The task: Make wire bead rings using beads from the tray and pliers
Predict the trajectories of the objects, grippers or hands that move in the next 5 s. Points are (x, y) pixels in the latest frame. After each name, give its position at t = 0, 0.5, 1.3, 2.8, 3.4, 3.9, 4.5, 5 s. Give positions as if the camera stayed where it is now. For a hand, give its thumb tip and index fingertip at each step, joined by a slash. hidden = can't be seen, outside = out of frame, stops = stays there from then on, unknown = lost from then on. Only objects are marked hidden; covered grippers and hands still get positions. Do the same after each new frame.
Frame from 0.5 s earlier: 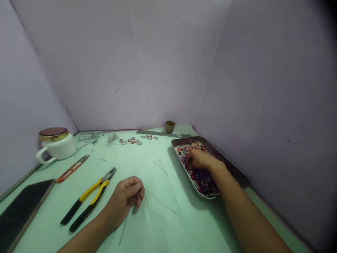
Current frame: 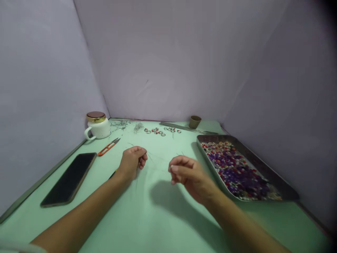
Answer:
thin wire strands with beads: (147, 153) (150, 152) (152, 154) (161, 175) (164, 177) (164, 176) (166, 175) (163, 174)
small white bead: (170, 167) (163, 173) (162, 174) (161, 174) (164, 177) (164, 175) (166, 173) (162, 169)
left hand: (147, 151)/(145, 154) (148, 149)/(149, 154) (150, 153)/(151, 158) (160, 172)/(159, 174) (164, 175)/(163, 179) (163, 176)/(165, 178) (166, 175)/(164, 177) (165, 171)/(162, 172)
right hand: (175, 166)/(174, 163) (163, 174)/(162, 169) (163, 175)/(161, 170) (182, 161)/(178, 159) (165, 179)/(164, 173) (166, 176)/(166, 175) (168, 175)/(168, 176) (165, 181)/(165, 184)

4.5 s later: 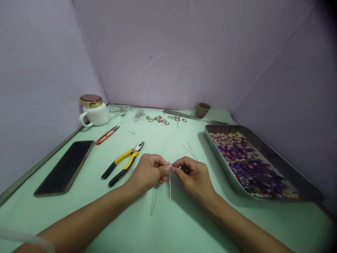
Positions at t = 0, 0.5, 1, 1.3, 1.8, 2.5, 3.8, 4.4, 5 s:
thin wire strands with beads: (170, 168) (167, 167) (166, 168) (166, 170) (166, 175) (168, 173) (171, 174) (170, 177) (168, 170)
left hand: (171, 168)/(169, 170) (169, 163)/(166, 164) (168, 164)/(166, 166) (168, 166)/(167, 169) (167, 171)/(167, 172) (170, 171)/(168, 172) (165, 174)/(168, 179) (169, 177)/(168, 173) (168, 170)/(168, 171)
right hand: (173, 168)/(172, 169) (169, 174)/(169, 177) (170, 187)/(167, 191) (169, 187)/(165, 192) (175, 160)/(174, 165) (169, 168)/(171, 173) (170, 169)/(172, 172) (170, 172)/(171, 176) (168, 172)/(165, 164)

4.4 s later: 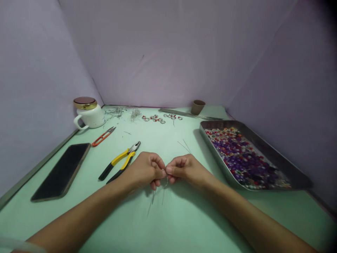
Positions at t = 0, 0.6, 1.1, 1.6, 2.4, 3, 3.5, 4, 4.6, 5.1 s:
thin wire strands with beads: (166, 174) (164, 168) (165, 168) (165, 166) (165, 167) (165, 166) (165, 167) (165, 166) (164, 164) (158, 157)
small white bead: hidden (165, 163) (166, 166) (166, 164) (165, 165) (165, 163) (165, 165) (165, 164) (164, 163) (157, 154)
left hand: (165, 175)/(164, 171) (164, 168)/(164, 169) (164, 170)/(163, 171) (165, 167)/(163, 169) (163, 168)/(163, 169) (166, 166)/(163, 166) (164, 168)/(161, 167) (165, 168)/(160, 167) (163, 166)/(159, 164) (159, 159)/(153, 159)
right hand: (165, 169)/(166, 174) (163, 170)/(161, 163) (169, 171)/(159, 166) (170, 167)/(162, 165) (168, 167)/(167, 171) (167, 165)/(168, 168) (166, 166)/(167, 169) (166, 165)/(167, 169) (165, 165)/(168, 169) (172, 165)/(174, 168)

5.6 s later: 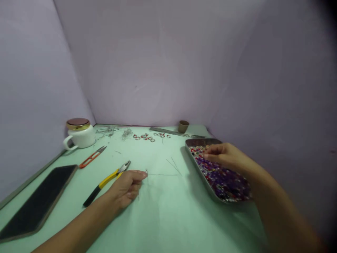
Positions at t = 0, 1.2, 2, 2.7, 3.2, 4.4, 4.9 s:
thin wire strands with beads: (147, 174) (150, 174) (150, 174) (149, 174) (142, 167) (142, 163) (144, 165)
small white bead: (146, 171) (149, 172) (149, 172) (148, 172) (140, 164) (140, 161) (142, 163)
left hand: (147, 175)/(140, 176) (148, 176)/(142, 177) (149, 176)/(143, 176) (150, 176)/(142, 177) (143, 169)/(137, 170) (142, 164)/(138, 167) (145, 167)/(141, 168)
right hand: (205, 159)/(205, 161) (231, 174)/(226, 172) (219, 170)/(213, 168) (211, 166)/(211, 166) (152, 191)/(154, 196) (219, 164)/(215, 165) (221, 171)/(217, 170)

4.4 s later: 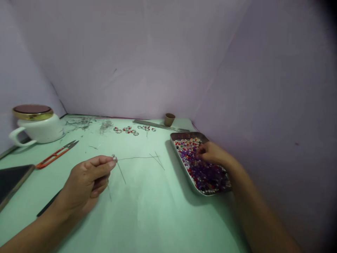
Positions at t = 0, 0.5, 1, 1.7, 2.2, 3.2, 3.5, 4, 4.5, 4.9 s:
thin wire strands with beads: (116, 160) (120, 162) (120, 163) (115, 159) (117, 166) (118, 168) (120, 168) (121, 170) (121, 171) (124, 177)
small white bead: (115, 158) (118, 161) (118, 162) (113, 157) (115, 163) (116, 166) (118, 166) (119, 168) (120, 169) (123, 174)
left hand: (116, 162)/(112, 165) (121, 165)/(116, 166) (123, 166)/(117, 168) (117, 162)/(108, 167) (118, 168)/(113, 169) (118, 169)/(116, 171) (119, 170)/(117, 171) (120, 172)/(119, 173) (121, 173)/(119, 174) (124, 177)/(109, 185)
right hand: (201, 157)/(198, 159) (203, 164)/(199, 163) (199, 166)/(194, 164) (177, 170)/(178, 171) (132, 189)/(131, 190) (131, 194)/(129, 187) (131, 194)/(129, 189) (132, 194)/(130, 188) (131, 192)/(130, 188) (139, 181)/(130, 194)

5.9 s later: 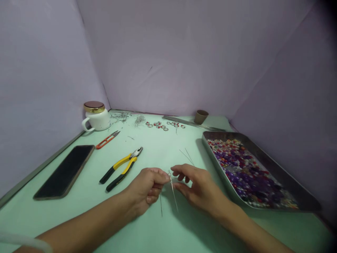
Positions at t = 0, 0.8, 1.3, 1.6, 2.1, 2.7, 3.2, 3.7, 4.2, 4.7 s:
thin wire strands with beads: (171, 178) (172, 178) (170, 175) (169, 175) (168, 179) (168, 205) (162, 220) (162, 187) (170, 167) (170, 169)
left hand: (170, 179)/(165, 178) (175, 179)/(174, 184) (171, 177)/(172, 181) (172, 174)/(170, 178) (175, 173)/(166, 180) (165, 205)/(163, 208) (156, 217)/(157, 224) (157, 178)/(159, 183) (145, 149)/(145, 152) (171, 166)/(169, 171)
right hand: (175, 185)/(169, 172) (177, 180)/(174, 182) (173, 180)/(172, 186) (175, 186)/(170, 192) (171, 201)/(169, 205) (166, 205)/(175, 210) (163, 225)/(164, 229) (166, 186)/(170, 198) (175, 171)/(172, 176) (173, 173)/(167, 178)

